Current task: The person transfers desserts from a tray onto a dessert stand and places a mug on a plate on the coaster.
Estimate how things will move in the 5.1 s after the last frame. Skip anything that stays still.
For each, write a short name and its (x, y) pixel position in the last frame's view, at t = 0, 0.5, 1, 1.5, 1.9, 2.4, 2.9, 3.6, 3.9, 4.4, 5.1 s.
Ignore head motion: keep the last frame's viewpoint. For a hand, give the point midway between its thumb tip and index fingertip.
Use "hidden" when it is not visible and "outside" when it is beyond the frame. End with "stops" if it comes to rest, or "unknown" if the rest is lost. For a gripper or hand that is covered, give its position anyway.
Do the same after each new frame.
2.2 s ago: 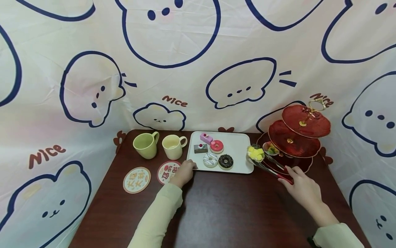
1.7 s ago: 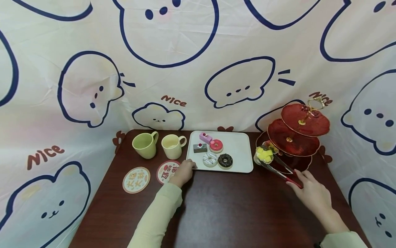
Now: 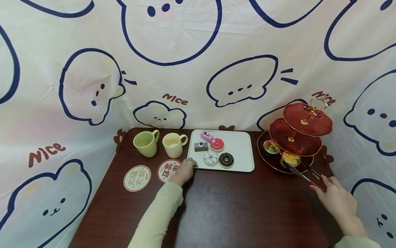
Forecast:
red-handled metal tongs: (308, 176) (305, 175) (306, 175) (307, 175) (307, 175) (309, 176) (310, 178) (298, 179) (289, 176) (268, 168) (243, 166)
right hand: (313, 181) (309, 179) (310, 180) (312, 181) (312, 182) (314, 183) (317, 185) (304, 187) (293, 184) (272, 174) (249, 171)

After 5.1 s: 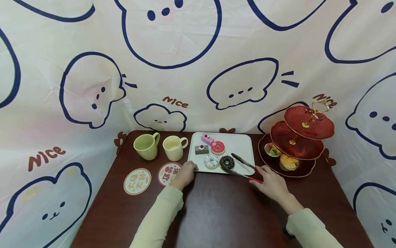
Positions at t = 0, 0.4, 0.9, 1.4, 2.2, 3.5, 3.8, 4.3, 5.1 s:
red-handled metal tongs: (244, 169) (243, 170) (243, 168) (245, 167) (251, 165) (291, 148) (299, 148) stops
chocolate sprinkle donut: (227, 163) (228, 161) (228, 160) (229, 159) (233, 157) (271, 136) (280, 135) stops
right hand: (250, 174) (247, 173) (247, 172) (249, 171) (256, 169) (297, 155) (306, 155) stops

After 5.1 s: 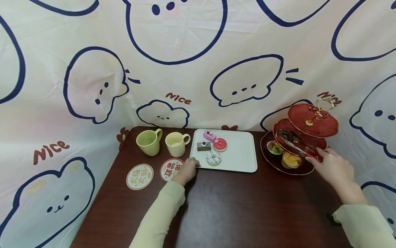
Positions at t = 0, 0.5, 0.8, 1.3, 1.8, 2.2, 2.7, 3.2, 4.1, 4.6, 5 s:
red-handled metal tongs: (303, 147) (303, 148) (302, 149) (301, 147) (288, 147) (259, 154) (234, 165) (230, 165) (229, 163) (231, 162) (234, 161)
right hand: (308, 153) (309, 155) (309, 155) (309, 154) (295, 155) (265, 160) (239, 168) (234, 170) (233, 166) (235, 164) (238, 164)

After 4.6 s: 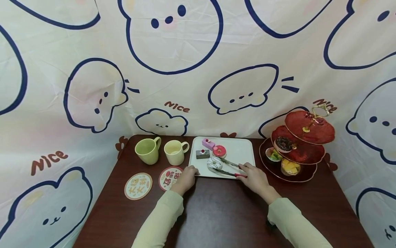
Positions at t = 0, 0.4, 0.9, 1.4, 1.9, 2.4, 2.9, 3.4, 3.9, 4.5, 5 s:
red-handled metal tongs: (230, 169) (233, 168) (238, 166) (245, 164) (254, 164) (275, 164) (296, 165) (315, 167) (329, 167) (332, 163) (330, 158)
white striped donut: (215, 163) (217, 162) (222, 159) (226, 156) (234, 155) (254, 153) (273, 151) (291, 150) (306, 150) (311, 148) (311, 146)
right hand: (234, 171) (237, 170) (243, 169) (250, 168) (259, 168) (281, 171) (301, 173) (322, 174) (336, 175) (341, 172) (338, 165)

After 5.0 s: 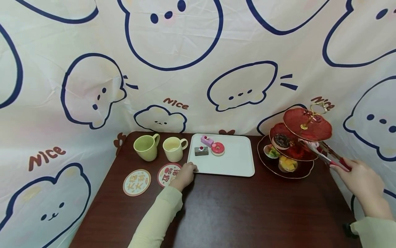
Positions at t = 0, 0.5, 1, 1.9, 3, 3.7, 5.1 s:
red-handled metal tongs: (327, 156) (322, 151) (319, 149) (320, 151) (330, 155) (331, 166) (277, 162)
white striped donut: (309, 143) (305, 142) (302, 142) stops
right hand: (335, 162) (330, 155) (325, 153) (328, 155) (339, 161) (341, 173) (284, 168)

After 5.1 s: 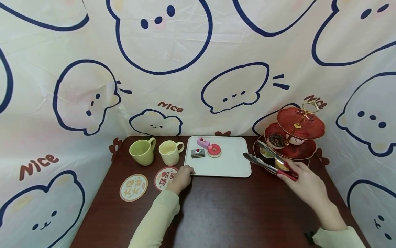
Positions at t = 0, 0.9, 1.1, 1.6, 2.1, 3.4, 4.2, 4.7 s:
red-handled metal tongs: (272, 161) (232, 160) (229, 160) (227, 159) (226, 158) (237, 159) (248, 160) (259, 158)
pink frosted donut: (214, 150) (214, 150) (214, 150) (214, 150) (214, 149) (220, 151) (228, 152) (238, 148)
right hand: (279, 167) (238, 164) (235, 164) (231, 163) (231, 162) (242, 163) (254, 165) (267, 164)

